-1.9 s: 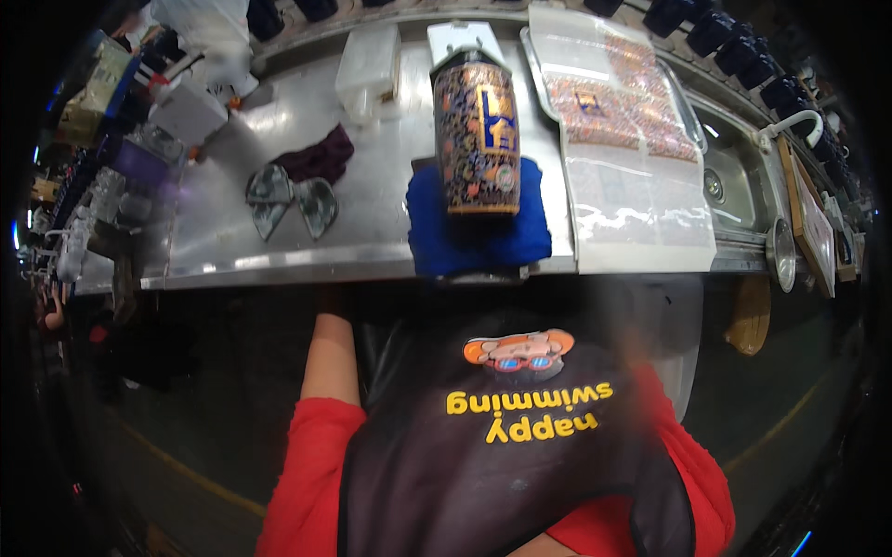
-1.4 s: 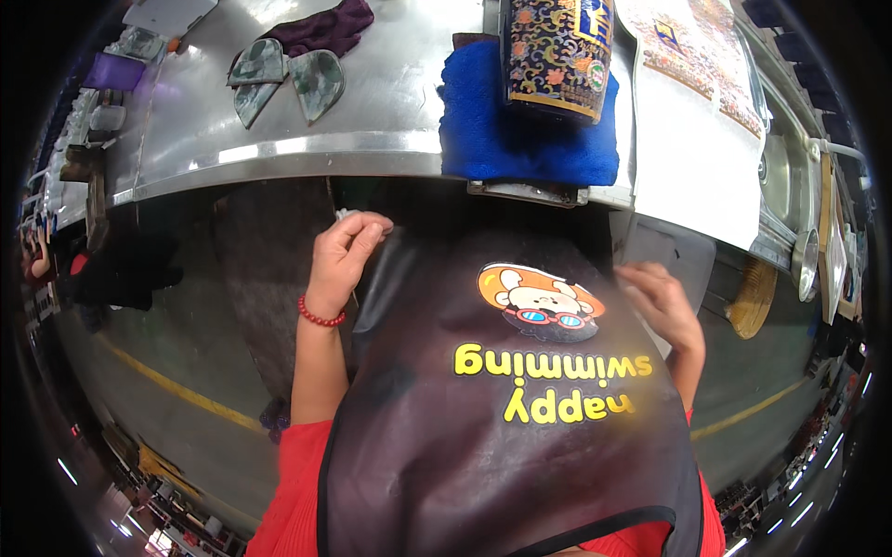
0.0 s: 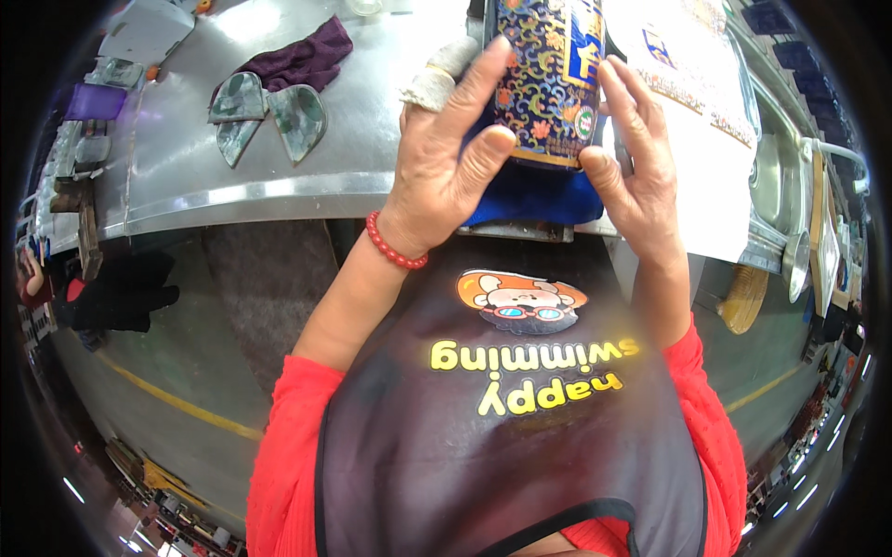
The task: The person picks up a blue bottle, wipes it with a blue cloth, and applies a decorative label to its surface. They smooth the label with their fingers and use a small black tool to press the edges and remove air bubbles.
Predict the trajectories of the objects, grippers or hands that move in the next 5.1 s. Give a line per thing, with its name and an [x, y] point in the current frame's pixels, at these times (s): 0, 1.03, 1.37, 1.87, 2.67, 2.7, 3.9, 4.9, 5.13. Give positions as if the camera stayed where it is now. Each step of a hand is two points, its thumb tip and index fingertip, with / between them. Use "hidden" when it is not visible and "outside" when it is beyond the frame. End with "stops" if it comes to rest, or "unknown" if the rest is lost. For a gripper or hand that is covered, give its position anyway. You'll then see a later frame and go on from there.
dark blue bottle: [546, 77] [552, 69] [557, 81] [561, 88] [562, 90] [562, 92] [560, 84] stops
small black scraper tool: hidden hidden hidden hidden hidden hidden [627, 163] [564, 216] [545, 231]
left hand: [520, 142]/[505, 56] [559, 159]/[522, 48] [558, 93]/[520, 11] [565, 85]/[522, 0] [563, 90]/[517, 5] [563, 88]/[517, 5] [543, 197]/[535, 35] [549, 203]/[496, 74] [554, 207]/[498, 72]
right hand: [573, 152]/[596, 68] [577, 172]/[598, 82] [576, 185]/[600, 96] [576, 199]/[600, 105] [577, 203]/[598, 108] [577, 203]/[598, 108] [586, 195]/[607, 91] [585, 132]/[575, 94] [600, 216]/[575, 190]

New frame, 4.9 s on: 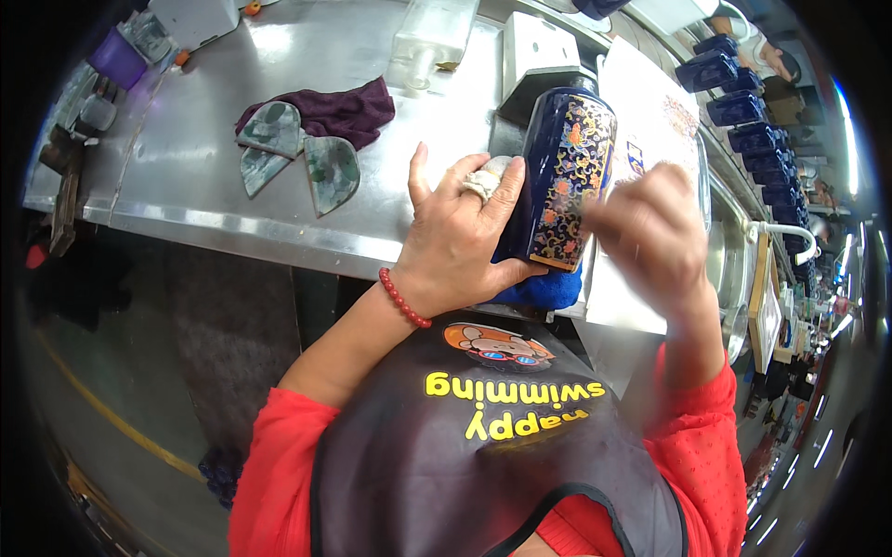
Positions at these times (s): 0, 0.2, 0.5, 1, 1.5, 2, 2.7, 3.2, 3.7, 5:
dark blue bottle: [562, 177] [566, 176] [563, 177] [563, 167] [563, 164] [552, 170] [560, 168] [557, 171] [576, 176] [581, 176]
small black scraper tool: [554, 282] [541, 293] [594, 273] [619, 241] [630, 228] hidden hidden [596, 160] [618, 195] [607, 176]
left hand: [537, 266]/[518, 160] [539, 269]/[520, 159] [540, 279]/[512, 164] [579, 305]/[585, 216] [561, 276]/[599, 198] [528, 267]/[570, 192] [534, 258]/[570, 234] [528, 270]/[568, 213] [582, 216]/[573, 119] [588, 147]/[581, 88]
right hand: [583, 229]/[586, 208] [580, 285]/[568, 268] [585, 279]/[594, 260] [618, 229]/[615, 226] [643, 203]/[632, 199] [573, 267]/[574, 231] [588, 275]/[591, 241] [601, 131]/[602, 122] [625, 171]/[623, 159] [618, 153]/[607, 146]

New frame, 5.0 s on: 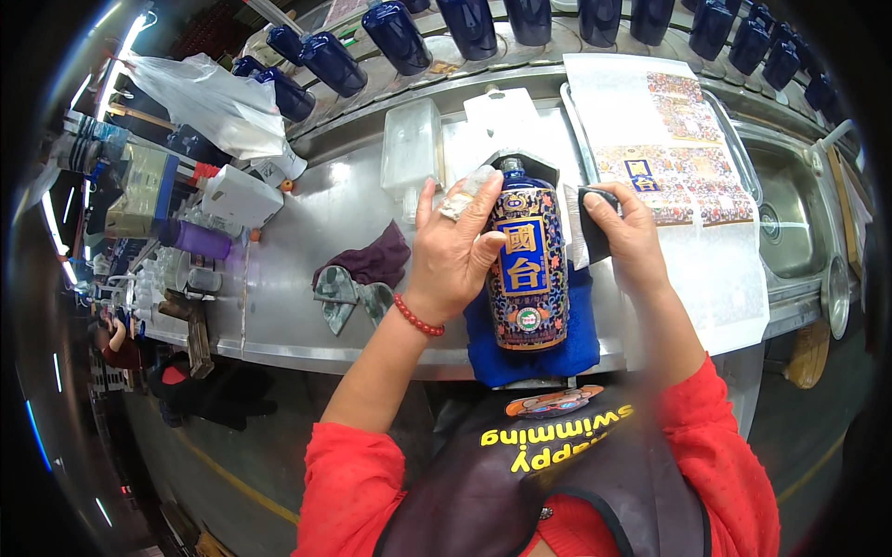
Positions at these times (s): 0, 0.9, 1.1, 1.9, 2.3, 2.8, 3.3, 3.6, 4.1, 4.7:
small black scraper tool: [591, 224] [625, 277] [623, 287] hidden hidden hidden [584, 320] [584, 318] [584, 320] [604, 315]
left hand: [510, 239]/[502, 177] [538, 339]/[515, 270] [534, 336]/[536, 286] [525, 333]/[551, 304] [548, 353]/[540, 301] [545, 365]/[555, 330] [525, 359]/[525, 337] [526, 355]/[527, 335] [525, 352]/[525, 334] [528, 351]/[540, 323]
right hand: [589, 197]/[581, 194] [628, 256]/[615, 233] [620, 277]/[610, 249] [593, 303]/[571, 268] [541, 256]/[528, 202] [587, 297]/[590, 252] [570, 345]/[553, 334] [569, 346]/[558, 339] [572, 347]/[555, 340] [584, 336]/[570, 313]

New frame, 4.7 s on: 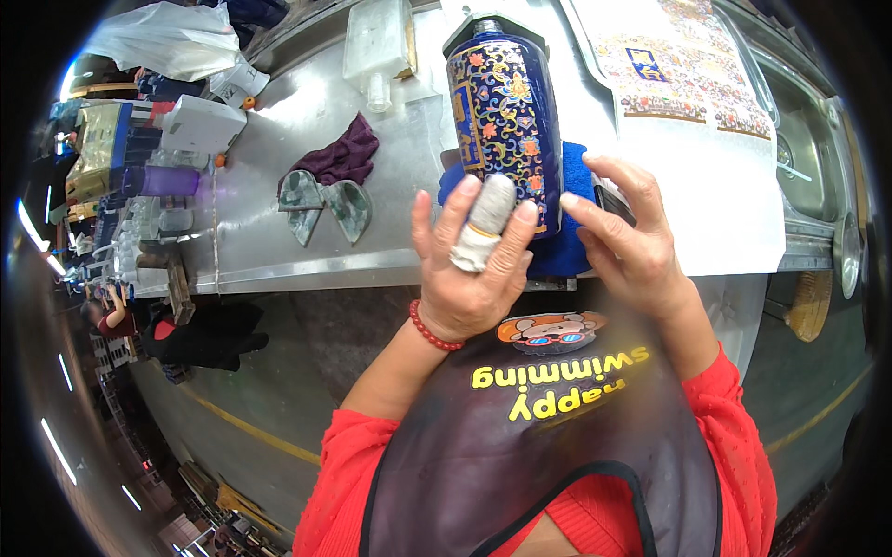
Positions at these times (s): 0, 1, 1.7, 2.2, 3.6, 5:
left hand: [518, 247]/[532, 209] [576, 248]/[532, 124] [600, 167]/[557, 67] [550, 285]/[507, 168] [498, 204]/[450, 103] [567, 311]/[534, 168]
right hand: [587, 232]/[569, 199] [565, 232]/[563, 157] [562, 234]/[562, 163] [565, 226]/[559, 153] [550, 227]/[559, 154] [553, 227]/[556, 150]

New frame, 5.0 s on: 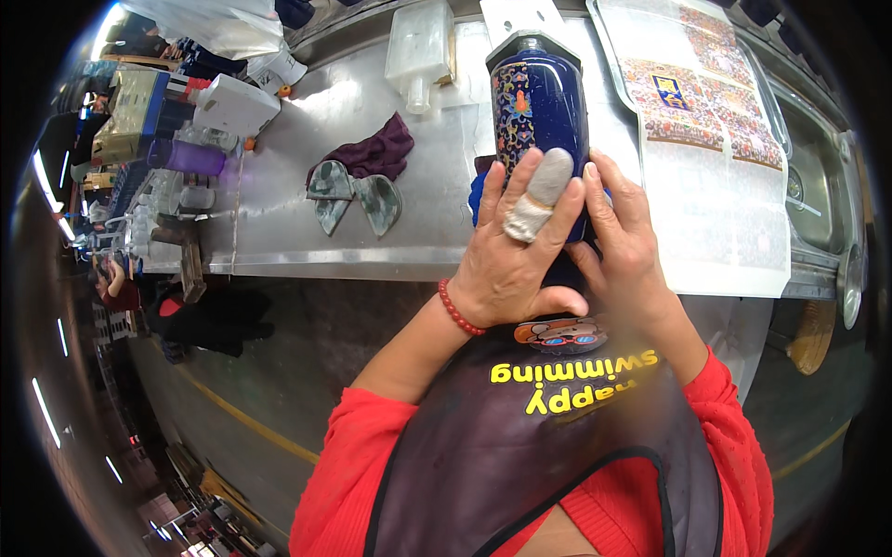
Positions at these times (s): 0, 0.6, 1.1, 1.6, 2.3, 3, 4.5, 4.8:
dark blue bottle: [539, 146] [540, 147] [540, 148] [540, 146] [542, 145] [542, 145] [523, 168] [516, 173]
small black scraper tool: hidden hidden hidden hidden [641, 197] [634, 153] hidden hidden
left hand: [583, 316]/[564, 178] [571, 325]/[552, 208] [583, 272]/[545, 122] [589, 243]/[553, 109] [543, 252]/[508, 175] [558, 241]/[518, 146] [535, 261]/[476, 179] [527, 262]/[468, 185]
right hand: [574, 237]/[584, 165] [578, 241]/[584, 167] [582, 243]/[585, 170] [580, 242]/[585, 170] [633, 197]/[632, 182] [616, 144]/[621, 117] [722, 36]/[733, 37] [728, 32]/[736, 34]

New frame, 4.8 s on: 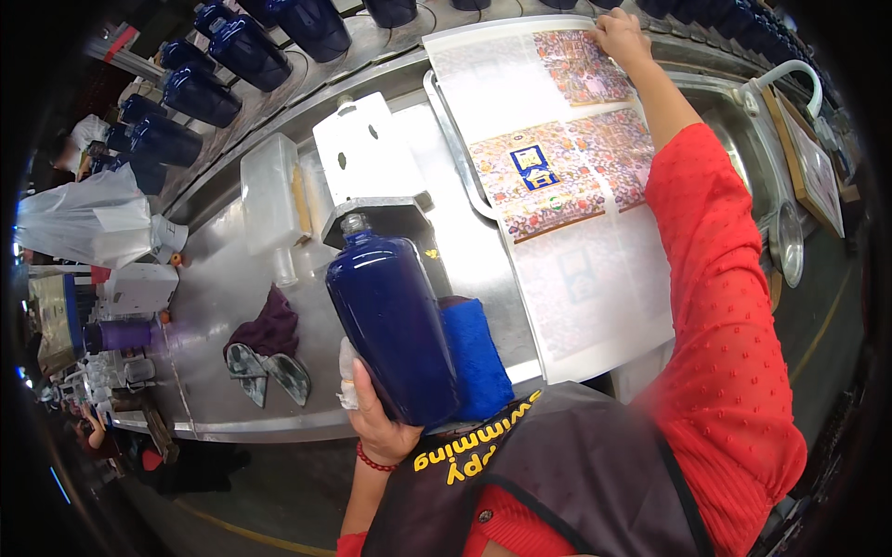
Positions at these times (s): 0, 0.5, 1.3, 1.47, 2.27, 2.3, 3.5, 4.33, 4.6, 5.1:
dark blue bottle: [392, 327] [385, 323] [382, 324] [381, 323] [402, 308] [402, 309] [388, 345] stops
floral decal label with gold lettering: [583, 67] [597, 69] [641, 60] [671, 88] [706, 170] [698, 182] [408, 486] [384, 423] [406, 334] [407, 327]
left hand: [428, 401]/[352, 357] [431, 405]/[340, 352] [430, 405]/[338, 350] [429, 405]/[335, 349] [448, 389]/[363, 333] [448, 391]/[363, 334] [357, 404]/[339, 391] [319, 344]/[316, 342] [339, 267]/[331, 274] [333, 273]/[322, 263]
right hand: [593, 33]/[602, 30] [609, 39]/[610, 37] [665, 41]/[665, 49] [696, 106]/[701, 115] [715, 81]/[718, 80] [710, 83]/[715, 82] [500, 366]/[533, 340] [463, 278]/[499, 261] [452, 217]/[472, 204] [452, 214]/[441, 192]

